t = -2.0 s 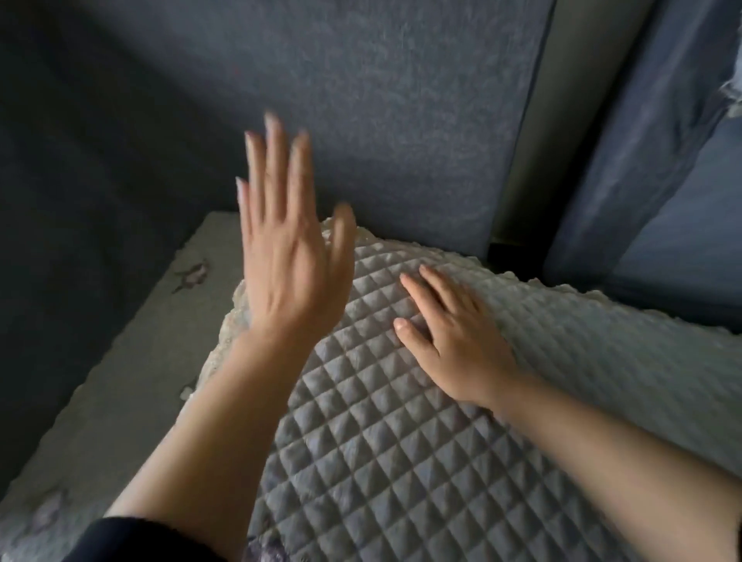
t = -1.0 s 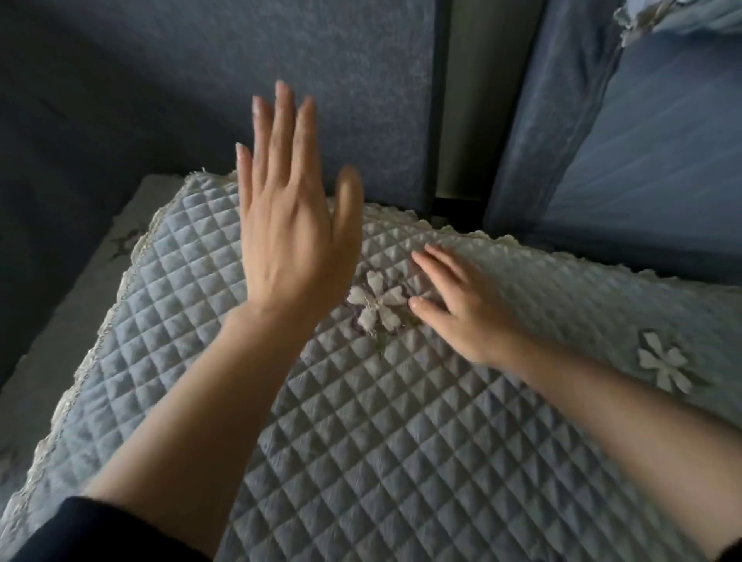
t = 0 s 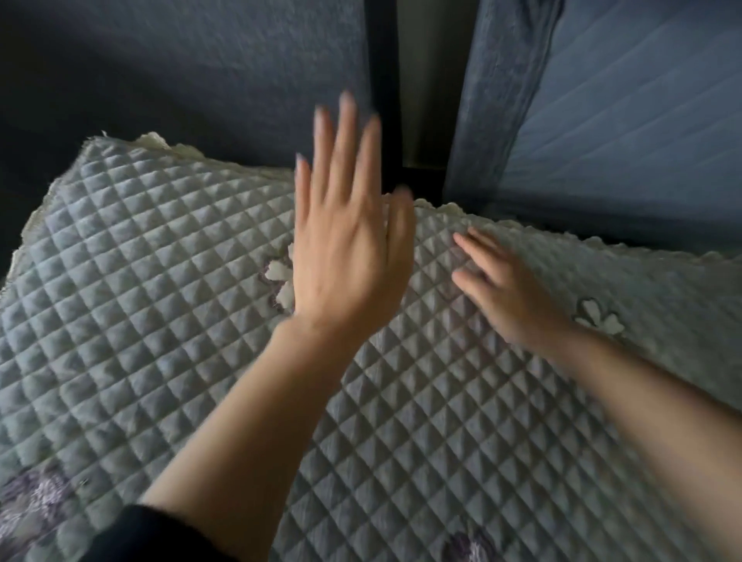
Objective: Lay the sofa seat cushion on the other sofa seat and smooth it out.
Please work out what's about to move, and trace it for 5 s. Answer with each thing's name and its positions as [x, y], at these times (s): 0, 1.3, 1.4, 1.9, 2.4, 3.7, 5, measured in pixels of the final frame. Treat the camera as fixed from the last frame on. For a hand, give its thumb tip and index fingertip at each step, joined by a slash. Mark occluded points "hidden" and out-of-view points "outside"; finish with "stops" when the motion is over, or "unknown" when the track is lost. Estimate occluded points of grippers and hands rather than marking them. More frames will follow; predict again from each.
left hand: [395, 196]/[365, 126] [652, 250]/[613, 184] [719, 237]/[697, 159] outside outside outside [459, 463]/[422, 371]
right hand: [455, 256]/[460, 221] [674, 300]/[671, 258] [651, 313]/[644, 277] [703, 319]/[695, 282] outside outside [593, 417]/[636, 347]

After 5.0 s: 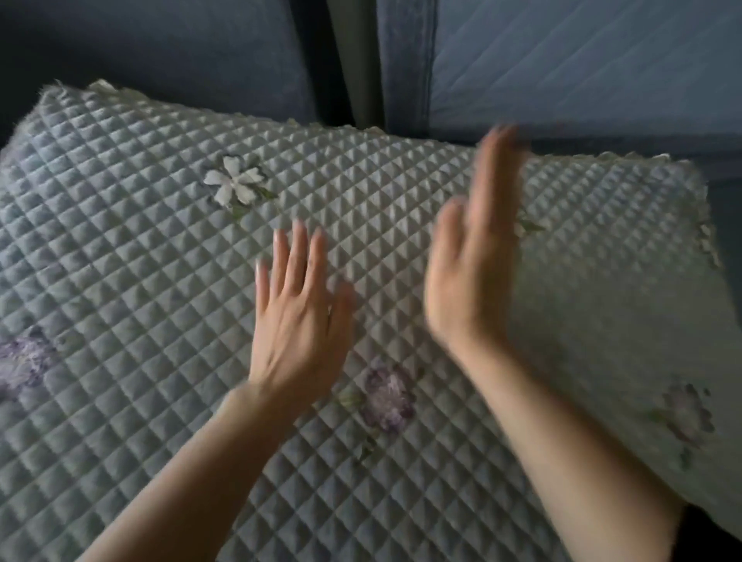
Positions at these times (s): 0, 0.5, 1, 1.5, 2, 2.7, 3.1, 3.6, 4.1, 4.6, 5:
left hand: [346, 271]/[317, 212] [179, 284]/[153, 222] [47, 277]/outside outside outside outside outside [41, 542]/outside [273, 546]/[206, 485] [420, 528]/[370, 467] [512, 494]/[463, 441]
right hand: [438, 218]/[467, 164] [271, 208]/[306, 145] [109, 188]/[127, 117] outside outside [96, 464]/[72, 414] outside [229, 471]/[216, 389] [409, 456]/[399, 370] [590, 415]/[582, 335] [702, 385]/[679, 304]

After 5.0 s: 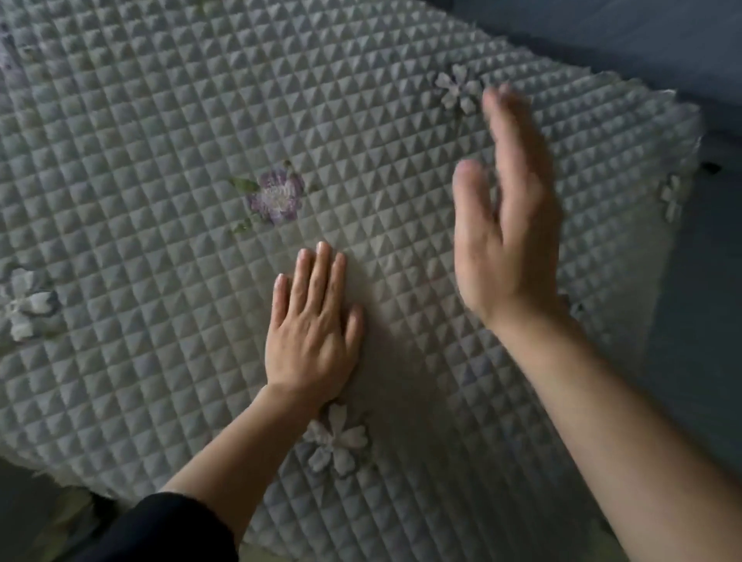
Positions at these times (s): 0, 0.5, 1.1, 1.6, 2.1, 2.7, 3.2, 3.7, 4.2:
left hand: [352, 302]/[330, 251] [424, 323]/[405, 270] [509, 357]/[497, 297] [421, 402]/[402, 340] [90, 404]/[77, 347] outside outside outside [78, 553]/outside
right hand: [480, 151]/[505, 94] [626, 206]/[650, 150] [634, 353]/[669, 316] [479, 396]/[481, 343] [142, 395]/[150, 337] outside outside [8, 354]/outside [280, 499]/[250, 446]

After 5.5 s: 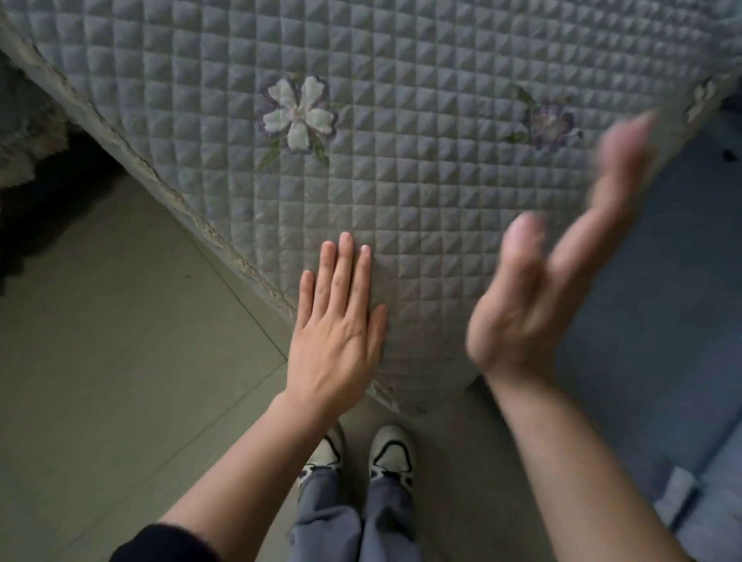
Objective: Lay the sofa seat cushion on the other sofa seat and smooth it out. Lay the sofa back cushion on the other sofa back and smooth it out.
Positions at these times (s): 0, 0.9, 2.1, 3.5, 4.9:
gray quilted floral seat cushion: [371, 127] [371, 127] outside hidden hidden
left hand: [376, 300]/[349, 244] [38, 27]/outside outside unknown
right hand: [519, 228]/[575, 172] [154, 40]/outside outside unknown

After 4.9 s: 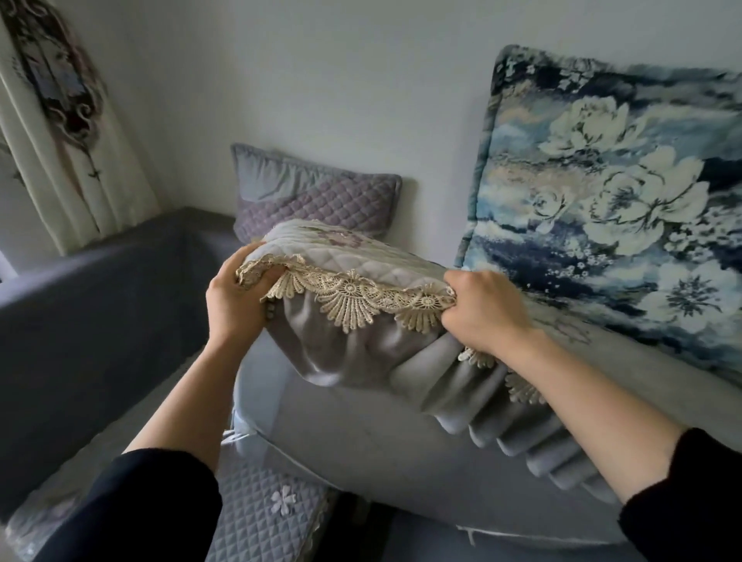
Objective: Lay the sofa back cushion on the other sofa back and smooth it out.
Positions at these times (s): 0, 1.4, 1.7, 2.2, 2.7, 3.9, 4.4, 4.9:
gray quilted floral seat cushion: [475, 406] [448, 493] [421, 470] [439, 444] [362, 474] [351, 479] [376, 521] [390, 521]
left hand: [283, 269]/[270, 247] [207, 312]/[202, 319] [222, 285]/[228, 285] [355, 283]/[347, 292] [260, 359]/[256, 365] [325, 355]/[321, 340] [379, 431]/[374, 408] [382, 432]/[375, 411]
right hand: [460, 306]/[457, 305] [461, 330]/[474, 346] [441, 314]/[461, 330] [484, 349]/[485, 350] [388, 383]/[387, 380] [414, 372]/[415, 373] [477, 464]/[495, 446] [495, 421]/[510, 399]

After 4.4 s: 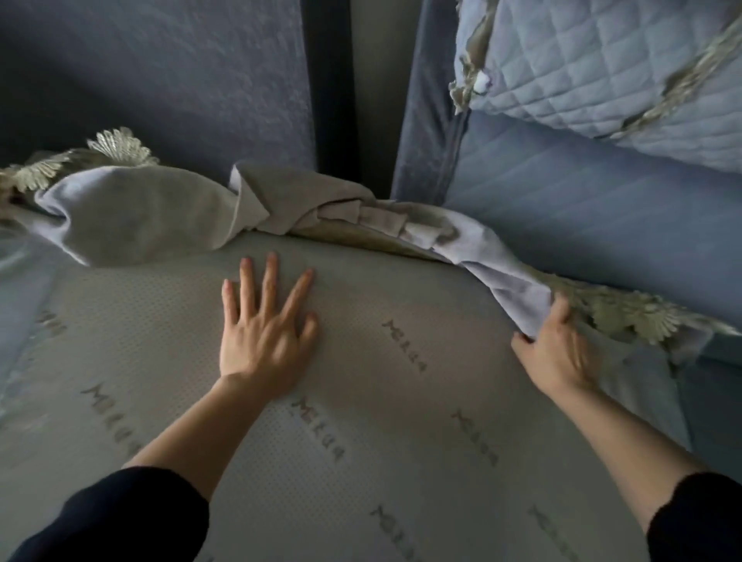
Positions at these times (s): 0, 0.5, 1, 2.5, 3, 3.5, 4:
gray quilted floral seat cushion: [348, 406] [362, 406] [330, 377] stops
left hand: [314, 312]/[305, 264] [323, 312]/[309, 268] [209, 305]/[197, 249] outside [77, 271]/[59, 214] [135, 220]/[92, 162] [245, 202]/[204, 138]
right hand: [518, 342]/[557, 309] [561, 260]/[600, 216] [325, 301]/[333, 258] [131, 79]/[156, 28] [170, 154]/[195, 104] [253, 205]/[274, 158] [330, 261]/[352, 220]

